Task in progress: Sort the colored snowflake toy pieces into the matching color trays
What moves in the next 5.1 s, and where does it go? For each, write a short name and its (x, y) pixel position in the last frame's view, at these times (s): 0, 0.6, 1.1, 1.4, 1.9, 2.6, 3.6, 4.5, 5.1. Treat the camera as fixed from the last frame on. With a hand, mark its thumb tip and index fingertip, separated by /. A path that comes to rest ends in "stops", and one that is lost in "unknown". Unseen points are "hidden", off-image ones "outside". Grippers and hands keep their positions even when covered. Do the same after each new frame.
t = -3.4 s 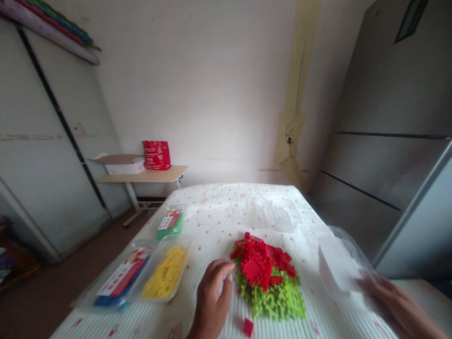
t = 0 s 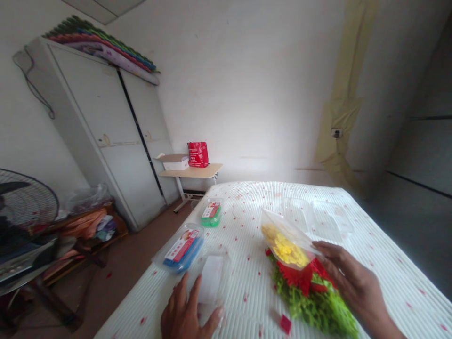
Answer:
clear plastic tub for yellow pieces: (286, 244) (286, 242) (285, 245) (270, 252) (269, 244) (271, 251) (275, 254) (278, 255) (289, 247)
plain clear plastic lid: (290, 234) (291, 232) (290, 234) (276, 242) (277, 240) (280, 245) (296, 246) (321, 236) (326, 232)
yellow snowflake pieces: (285, 248) (285, 246) (283, 249) (267, 256) (265, 249) (268, 253) (275, 257) (286, 264) (299, 262)
left hand: (211, 306)/(201, 277) (210, 311)/(209, 280) (218, 307)/(213, 270) (251, 242)/(261, 235) (265, 236)/(263, 230) (269, 243)/(266, 235) (272, 247)/(268, 234) (279, 242)/(269, 225) (288, 230)/(270, 212)
right hand: (323, 260)/(316, 251) (325, 260)/(316, 251) (324, 264)/(315, 253) (309, 274)/(302, 261) (299, 274)/(294, 270) (301, 283)/(303, 290) (312, 265)/(301, 249) (347, 255)/(334, 242) (345, 251)/(335, 243)

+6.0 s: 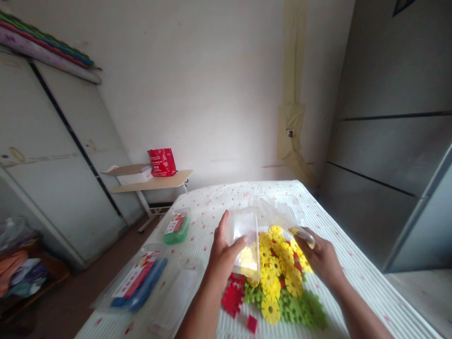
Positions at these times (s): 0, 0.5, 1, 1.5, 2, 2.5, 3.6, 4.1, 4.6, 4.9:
clear plastic tub for yellow pieces: (244, 245) (236, 215) (230, 222) (232, 217) (234, 215) (237, 213) stops
plain clear plastic lid: (286, 220) (298, 216) (300, 216) (302, 215) (302, 216) (299, 215) (175, 302) (177, 300) (177, 294) (177, 294)
clear plastic tub for blue pieces: (137, 281) (137, 281) (137, 281) (137, 281) (137, 281) (137, 281) (137, 281) (137, 281) (134, 283) (123, 277)
clear lid with red and white label: (136, 274) (136, 274) (136, 274) (136, 274) (136, 274) (136, 274) (136, 274) (136, 274) (132, 275) (125, 265)
blue snowflake pieces: (142, 285) (142, 285) (142, 285) (142, 285) (142, 285) (142, 285) (142, 285) (142, 285) (140, 286) (126, 282)
left hand: (244, 236)/(227, 213) (219, 215)/(219, 214) (214, 214)/(216, 219) (221, 218)/(217, 216) unknown
right hand: (298, 237)/(293, 232) (305, 234)/(300, 229) (306, 234)/(302, 230) (310, 233)/(305, 229) (309, 234)/(304, 230) (305, 235)/(301, 229) (192, 270)/(192, 262) (192, 268)/(194, 264) (189, 293)/(190, 286) (202, 288)/(199, 265)

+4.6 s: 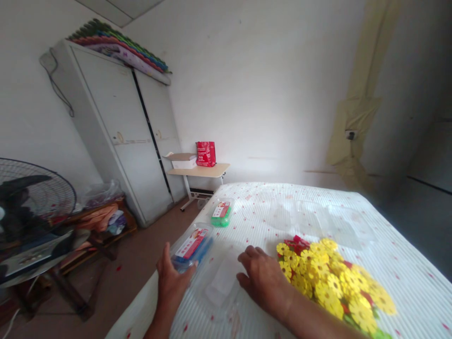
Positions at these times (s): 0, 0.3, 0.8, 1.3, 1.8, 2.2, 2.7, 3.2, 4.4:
clear plastic tub for blue pieces: (192, 250) (191, 243) (299, 247) (300, 245) (284, 240) (287, 242) (292, 245) (304, 245) (302, 243)
clear lid with red and white label: (191, 243) (192, 234) (301, 238) (305, 240) (292, 237) (302, 238) (321, 241) (337, 242) (345, 236)
blue snowflake pieces: (195, 254) (192, 247) (293, 250) (296, 248) (283, 244) (288, 249) (298, 259) (317, 264) (316, 274)
left hand: (193, 258)/(166, 243) (198, 258)/(160, 238) (293, 271)/(257, 230) (288, 240)/(309, 237) (288, 247)/(271, 228) (289, 249)/(273, 229) (290, 252)/(275, 231) (311, 257)/(285, 226) (303, 259)/(277, 223)
right hand: (243, 276)/(241, 270) (261, 276)/(255, 254) (322, 247)/(324, 227) (328, 245)/(322, 233) (312, 275)/(314, 279) (323, 269)/(318, 268) (348, 268)/(338, 267) (364, 265)/(358, 266) (371, 261)/(373, 266)

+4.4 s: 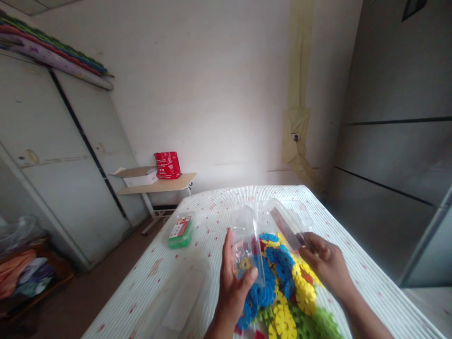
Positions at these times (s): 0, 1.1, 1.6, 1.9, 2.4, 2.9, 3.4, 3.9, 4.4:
clear plastic tub for blue pieces: (246, 249) (251, 243) (243, 254) (236, 261) (203, 230) (213, 221) (217, 220) (213, 224) (213, 224)
clear lid with red and white label: (287, 229) (285, 316) (286, 320) (277, 321) (275, 318) (279, 303) (278, 301) (245, 324) (176, 296)
left hand: (248, 264)/(228, 232) (225, 250)/(222, 237) (220, 298)/(220, 256) (207, 297)/(221, 287) (194, 256)/(197, 251) (204, 232)/(210, 231) (204, 232)/(213, 227) (213, 318)/(219, 300) (152, 301)/(156, 293)
right hand: (302, 248)/(304, 252) (284, 297)/(270, 276) (290, 311)/(270, 291) (283, 318)/(261, 299) (276, 310)/(262, 277) (285, 291)/(277, 274) (285, 290)/(277, 274) (255, 293)/(247, 267) (265, 242)/(263, 235)

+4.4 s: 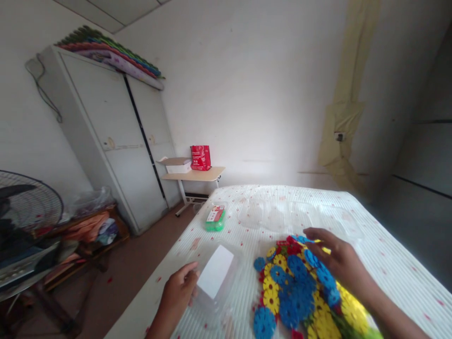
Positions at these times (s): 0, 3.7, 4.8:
clear plastic tub for blue pieces: (251, 216) (259, 211) (269, 211)
clear lid with red and white label: (215, 271) (196, 271) (209, 267)
clear box of green pieces: (215, 218) (215, 218) (231, 214)
left hand: (199, 269)/(198, 264) (194, 292)/(192, 261) (228, 216)/(225, 210)
right hand: (309, 242)/(305, 235) (254, 223)/(255, 222) (296, 245)/(285, 235)

